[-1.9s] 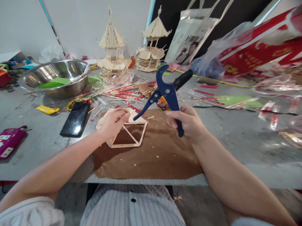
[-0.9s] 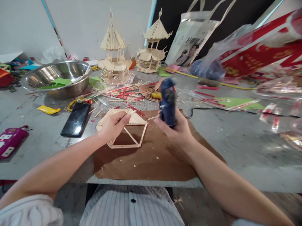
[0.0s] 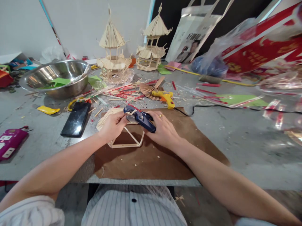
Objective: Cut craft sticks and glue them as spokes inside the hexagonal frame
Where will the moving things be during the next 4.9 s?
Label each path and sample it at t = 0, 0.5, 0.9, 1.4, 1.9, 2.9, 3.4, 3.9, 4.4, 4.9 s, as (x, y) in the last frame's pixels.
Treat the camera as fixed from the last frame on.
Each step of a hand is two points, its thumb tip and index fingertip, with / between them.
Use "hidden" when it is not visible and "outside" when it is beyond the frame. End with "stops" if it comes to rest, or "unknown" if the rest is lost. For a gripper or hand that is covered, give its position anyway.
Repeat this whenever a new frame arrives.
blue pipe cutter: (143, 119) (142, 119) (142, 120) (142, 119) (142, 119) (132, 109) (131, 109) (131, 107) (145, 103) (154, 114)
thin wooden craft stick: (132, 113) (133, 115) (133, 115) (134, 114) (133, 113) (121, 105) (121, 104) (120, 104) (127, 120) (133, 136)
left hand: (130, 117)/(127, 125) (131, 119)/(126, 128) (132, 119)/(129, 128) (132, 118)/(130, 127) (132, 117)/(128, 125) (120, 107)/(123, 111) (121, 107)/(120, 111) (121, 106)/(120, 110) (128, 121)/(124, 124) (131, 138)/(129, 139)
right hand: (146, 129)/(145, 114) (146, 131)/(144, 116) (148, 131)/(145, 118) (148, 130)/(144, 118) (146, 129)/(145, 120) (128, 103)/(137, 118) (126, 101)/(136, 114) (126, 100)/(135, 111) (146, 101)/(154, 110) (151, 116)/(162, 115)

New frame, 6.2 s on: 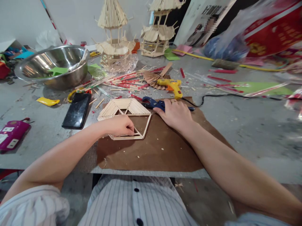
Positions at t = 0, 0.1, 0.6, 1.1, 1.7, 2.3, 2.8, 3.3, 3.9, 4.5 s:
yellow hot glue gun: (173, 86) (173, 86) (173, 86) (173, 86) (173, 86) (170, 83) (198, 59) (171, 97) (155, 111) (154, 113)
thin wooden craft stick: (135, 134) (135, 134) (135, 135) (134, 135) (134, 134) (135, 127) (132, 122) (122, 102) stops
left hand: (132, 134)/(132, 136) (132, 135)/(131, 137) (132, 136)/(131, 138) (132, 136)/(131, 138) (130, 135)/(131, 138) (132, 129)/(131, 131) (136, 120)/(133, 123) (125, 101)/(122, 101) (121, 98)/(118, 100) (121, 99)/(120, 100)
right hand: (155, 108)/(166, 104) (155, 108)/(166, 103) (155, 108)/(166, 104) (155, 108)/(165, 104) (166, 97)/(167, 98) (167, 86)/(176, 88) (185, 68)/(186, 70) (159, 108)/(159, 103) (152, 121)/(151, 112) (151, 121)/(151, 114)

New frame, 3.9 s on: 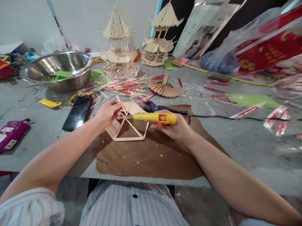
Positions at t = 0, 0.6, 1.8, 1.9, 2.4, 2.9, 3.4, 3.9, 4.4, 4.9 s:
yellow hot glue gun: (156, 118) (155, 119) (156, 119) (156, 119) (166, 109) (168, 105) (168, 105) (168, 105) (168, 106) (148, 123)
thin wooden craft stick: (121, 105) (122, 107) (123, 107) (123, 107) (127, 111) (129, 113) (129, 115) (129, 115) (128, 113) (131, 118)
left hand: (123, 103)/(120, 105) (123, 105)/(122, 105) (125, 105)/(122, 106) (124, 104)/(122, 105) (131, 110)/(128, 110) (132, 114)/(132, 113) (132, 114)/(132, 114) (132, 114)/(133, 113) (131, 113)/(131, 112) (133, 120)/(133, 120)
right hand: (152, 127)/(152, 119) (151, 127)/(152, 120) (151, 128)/(151, 121) (151, 128)/(151, 120) (158, 117)/(158, 117) (159, 113)/(163, 118) (160, 113)/(161, 114) (160, 113)/(161, 115) (161, 114)/(163, 116) (149, 126)/(152, 132)

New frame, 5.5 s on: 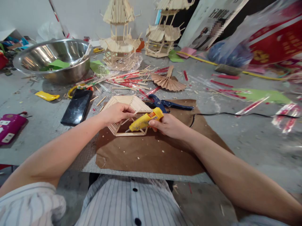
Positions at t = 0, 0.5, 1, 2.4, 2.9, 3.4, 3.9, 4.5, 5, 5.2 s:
yellow hot glue gun: (147, 119) (147, 119) (147, 119) (159, 114) (163, 111) (163, 111) (163, 111) (162, 115) (164, 114) (165, 112)
thin wooden craft stick: (134, 114) (134, 113) (134, 114) (135, 121) (135, 128) (135, 130) stops
left hand: (136, 115)/(135, 117) (136, 116)/(135, 117) (136, 116)/(136, 117) (133, 122)/(132, 123) (133, 129)/(132, 131) (133, 131)/(131, 132) (132, 132)/(132, 133) stops
right hand: (147, 122)/(153, 129) (147, 122)/(152, 128) (147, 122)/(151, 128) (159, 117)/(165, 123) (164, 114)/(167, 121) (165, 114)/(168, 121) (165, 114)/(168, 121) (163, 118)/(168, 123) (164, 117)/(169, 124) (166, 114)/(172, 122)

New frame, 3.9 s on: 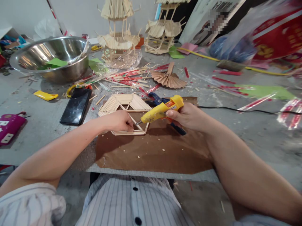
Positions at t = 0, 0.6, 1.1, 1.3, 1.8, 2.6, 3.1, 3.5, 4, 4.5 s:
yellow hot glue gun: (163, 109) (162, 113) (164, 112) (165, 110) (188, 79) (178, 85) stops
thin wooden craft stick: (134, 131) (134, 131) (134, 131) (133, 131) (132, 131) (128, 131) (124, 132) stops
left hand: (132, 131)/(132, 132) (132, 131)/(132, 133) (131, 131)/(132, 132) (131, 131)/(130, 132) (130, 131)/(129, 132) (126, 109)/(124, 111) (126, 108)/(126, 102) stops
right hand: (165, 112)/(168, 119) (163, 116)/(168, 122) (164, 115)/(169, 122) (167, 112)/(173, 120) (188, 75)/(188, 82) (133, 117)/(132, 119) (122, 130)/(122, 133) stops

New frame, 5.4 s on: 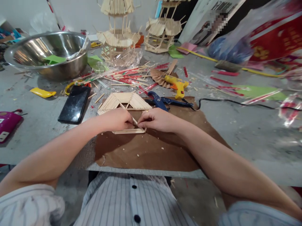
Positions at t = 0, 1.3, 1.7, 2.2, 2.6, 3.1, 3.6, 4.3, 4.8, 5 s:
left hand: (132, 127)/(132, 129) (130, 129)/(130, 131) (130, 129)/(131, 131) (128, 128)/(128, 131) (129, 128)/(127, 130) (129, 129)/(127, 132) (128, 109)/(125, 112) (122, 86)/(119, 83) (121, 84)/(120, 82) (121, 82)/(121, 82)
right hand: (141, 126)/(138, 128) (141, 129)/(138, 131) (141, 128)/(138, 130) (141, 129)/(139, 130) (141, 128)/(139, 131) (140, 128)/(138, 130) (138, 120)/(137, 125) (150, 103)/(144, 103) (149, 101)/(145, 99) (149, 101)/(144, 101)

